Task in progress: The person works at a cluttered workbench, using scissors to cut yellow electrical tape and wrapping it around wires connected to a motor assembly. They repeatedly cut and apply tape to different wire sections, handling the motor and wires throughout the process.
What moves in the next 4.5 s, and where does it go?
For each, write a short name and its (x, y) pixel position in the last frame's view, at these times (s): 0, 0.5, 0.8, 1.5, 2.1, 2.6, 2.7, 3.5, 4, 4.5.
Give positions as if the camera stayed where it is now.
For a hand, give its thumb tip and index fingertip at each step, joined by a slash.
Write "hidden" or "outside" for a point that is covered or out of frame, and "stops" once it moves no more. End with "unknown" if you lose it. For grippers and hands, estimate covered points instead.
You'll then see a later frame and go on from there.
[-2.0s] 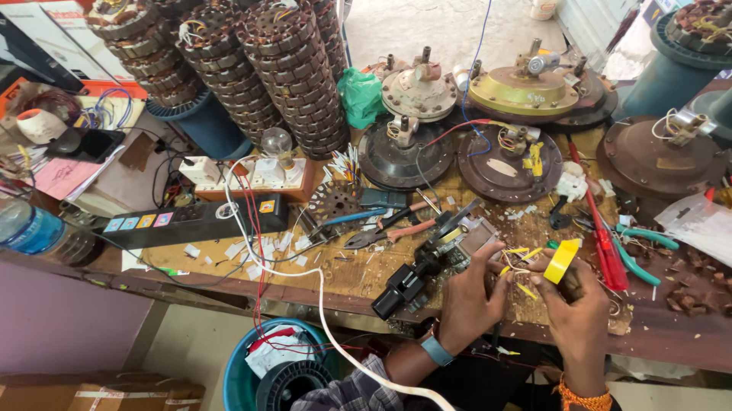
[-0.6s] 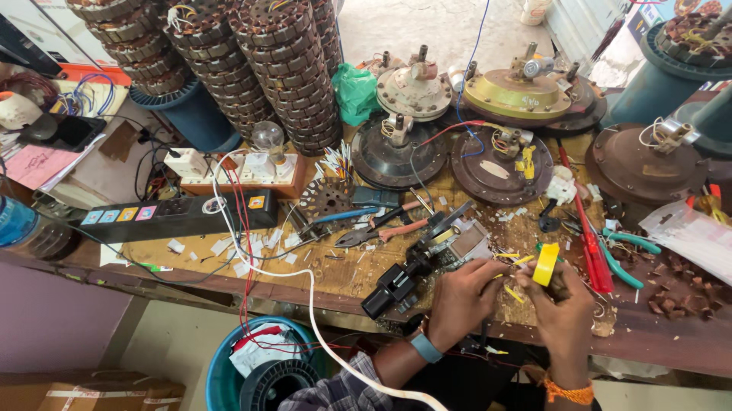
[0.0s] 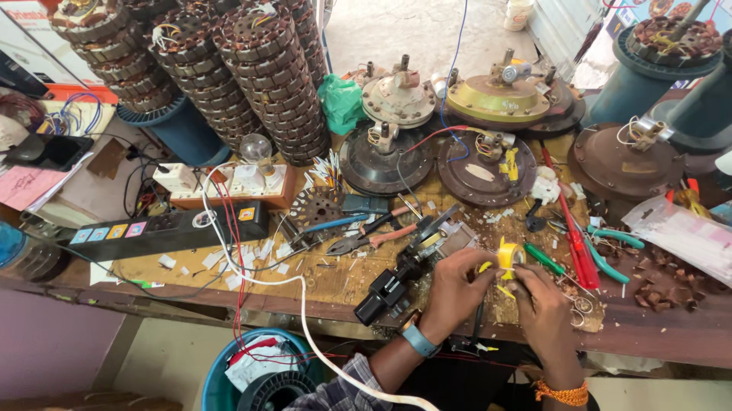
yellow electrical tape roll: (508, 258) (514, 263) (514, 267) (519, 293) (510, 269) (501, 288) (502, 288) (511, 276) (520, 263) (513, 287)
left hand: (501, 270)/(498, 259) (504, 274)/(506, 253) (500, 270)/(501, 259) (503, 273)/(509, 263) (494, 276)/(488, 242) (491, 266)/(489, 256) (491, 266)/(492, 259) (492, 275)/(500, 262) (489, 286)/(499, 270) (493, 274)/(497, 260)
right hand: (513, 282)/(517, 267) (515, 282)/(520, 267) (512, 289)/(517, 271) (509, 317)/(508, 281) (510, 291)/(511, 274) (482, 316)/(495, 284) (490, 320)/(495, 281) (508, 290)/(518, 287) (530, 278)/(511, 252) (506, 300)/(512, 291)

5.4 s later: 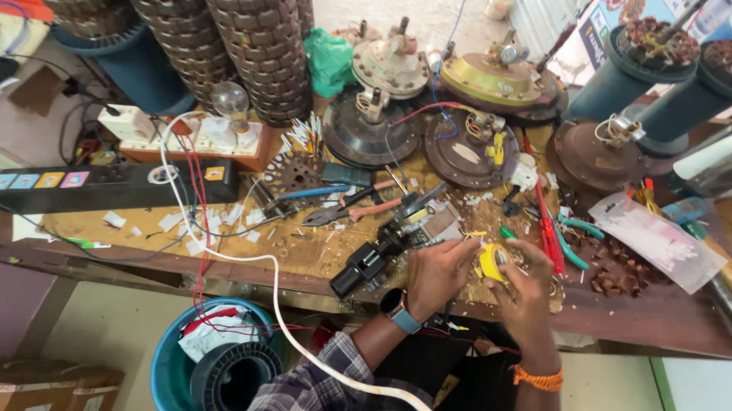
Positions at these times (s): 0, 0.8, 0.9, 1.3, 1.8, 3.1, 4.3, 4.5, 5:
yellow electrical tape roll: (493, 261) (493, 249) (488, 255) (486, 273) (496, 243) (481, 267) (476, 267) stops
steel scissors: (545, 280) (545, 280) (545, 280) (545, 280) hidden (536, 287) (539, 293) (532, 285) (529, 285)
fan motor assembly with black bracket and wires: (408, 234) (412, 237) (409, 235) (411, 236) (411, 234) (426, 229) (422, 220) stops
left hand: (477, 255)/(477, 246) (480, 264)/(478, 256) (474, 258)/(474, 252) (478, 256)/(480, 245) (484, 258)/(479, 240) (484, 264)/(491, 253) (484, 260)/(492, 256) (484, 259)/(494, 251) (484, 260)/(493, 250)
right hand: (484, 279)/(497, 271) (504, 270)/(501, 256) (497, 278)/(496, 260) (478, 306)/(486, 276) (494, 268)/(500, 250) (554, 325)/(562, 293) (566, 339)/(575, 292) (564, 328)/(571, 302) (561, 333)/(574, 312)

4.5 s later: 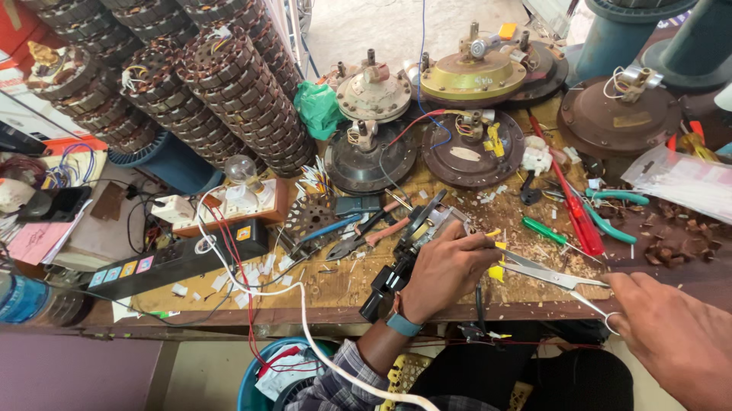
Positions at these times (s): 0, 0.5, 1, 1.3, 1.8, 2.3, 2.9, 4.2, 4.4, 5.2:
yellow electrical tape roll: (496, 271) (494, 272) (542, 270) stops
steel scissors: (560, 280) (551, 282) (605, 230) (593, 214) (591, 220) stops
fan motor assembly with black bracket and wires: (422, 234) (418, 237) (418, 235) (441, 226) (424, 234) (432, 234) stops
left hand: (491, 264)/(500, 255) (491, 265)/(498, 254) (477, 255)/(481, 240) (467, 257)/(470, 250) (471, 264)/(463, 237) (490, 258)/(501, 240) (434, 281)/(437, 270) (478, 258)/(472, 220) (465, 275)/(454, 241) (487, 253)/(477, 236)
right hand: (612, 322)/(616, 291) (604, 328)/(617, 303) (618, 269)/(626, 250) (602, 260)/(605, 245) (504, 289)/(507, 270) (510, 255)/(514, 240) (509, 296)/(508, 275) (492, 260)/(492, 238) (492, 251)/(491, 230) (492, 268)/(496, 237)

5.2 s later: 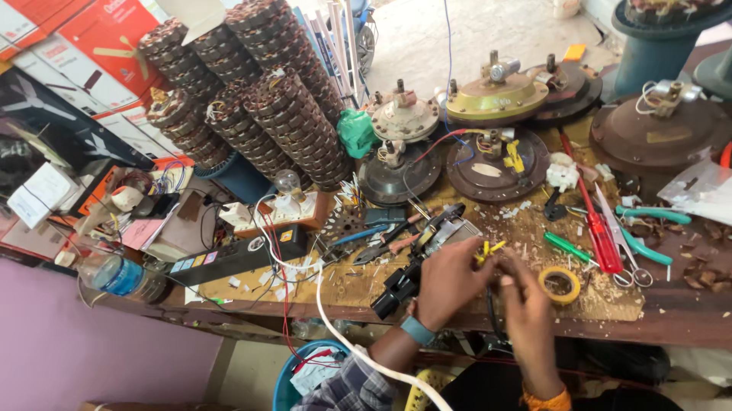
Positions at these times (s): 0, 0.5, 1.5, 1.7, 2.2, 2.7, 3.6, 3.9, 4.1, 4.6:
fan motor assembly with black bracket and wires: (435, 242) (439, 229) (433, 232) (435, 231) (430, 234) (443, 232) (436, 256) (443, 251) (452, 250) (446, 257)
left hand: (494, 259)/(486, 244) (480, 250)/(476, 239) (490, 243)/(476, 228) (486, 254)/(470, 240) (490, 242)/(483, 225) (481, 260)/(462, 225) (459, 306)/(454, 290) (458, 258)/(441, 213) (459, 228)/(441, 214) (453, 241)/(443, 214)
right hand: (504, 277)/(510, 247) (485, 281)/(485, 272) (504, 249)/(502, 237) (492, 245)/(488, 236) (488, 228)/(488, 219) (478, 273)/(486, 256) (474, 279)/(483, 280) (478, 278)/(521, 255) (485, 282)/(524, 256) (477, 271)/(506, 252)

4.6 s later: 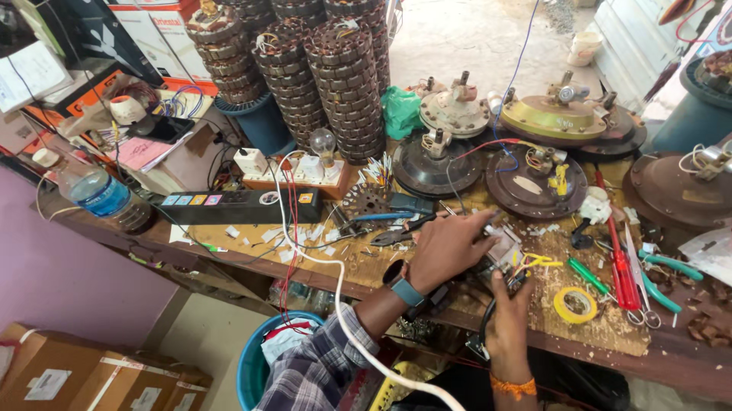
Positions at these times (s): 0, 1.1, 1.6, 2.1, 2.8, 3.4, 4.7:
fan motor assembly with black bracket and wires: (486, 253) (548, 246) (497, 263) (493, 255) (492, 266) (496, 262) (502, 266)
left hand: (497, 240)/(494, 212) (531, 308)/(518, 244) (446, 305)/(446, 276) (463, 270)/(457, 236) (437, 299)/(430, 256) (445, 295)/(454, 270) (478, 294)/(483, 306)
right hand: (496, 276)/(522, 265) (532, 257)/(640, 244) (492, 287)/(480, 249) (483, 313)/(502, 282) (467, 322)/(470, 296) (478, 302)/(505, 301) (475, 297)/(514, 282)

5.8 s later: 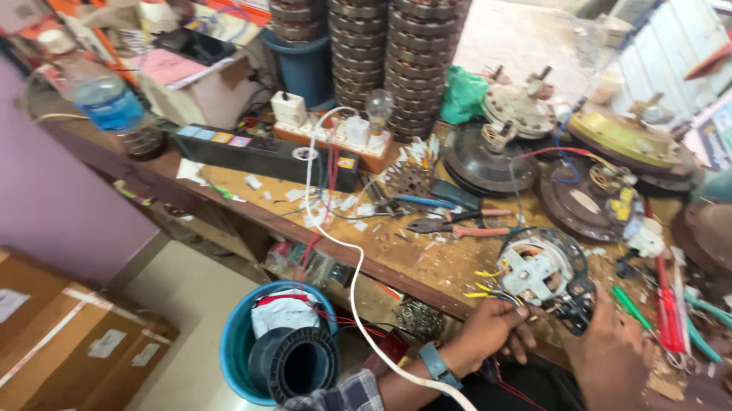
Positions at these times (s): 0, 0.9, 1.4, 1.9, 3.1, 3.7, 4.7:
fan motor assembly with black bracket and wires: (542, 274) (613, 253) (564, 278) (543, 298) (560, 271) (577, 274) (554, 259)
left hand: (524, 311)/(540, 319) (468, 362)/(477, 353) (481, 331)/(489, 322) (488, 315)/(495, 306) (574, 247)/(597, 204) (574, 270)/(581, 233) (520, 252)/(531, 237)
right hand: (549, 319)/(602, 285) (618, 299)/(644, 283) (583, 313)/(576, 310) (546, 325)/(546, 328) (628, 335)/(620, 319) (550, 333)/(604, 300) (550, 340)/(576, 301)

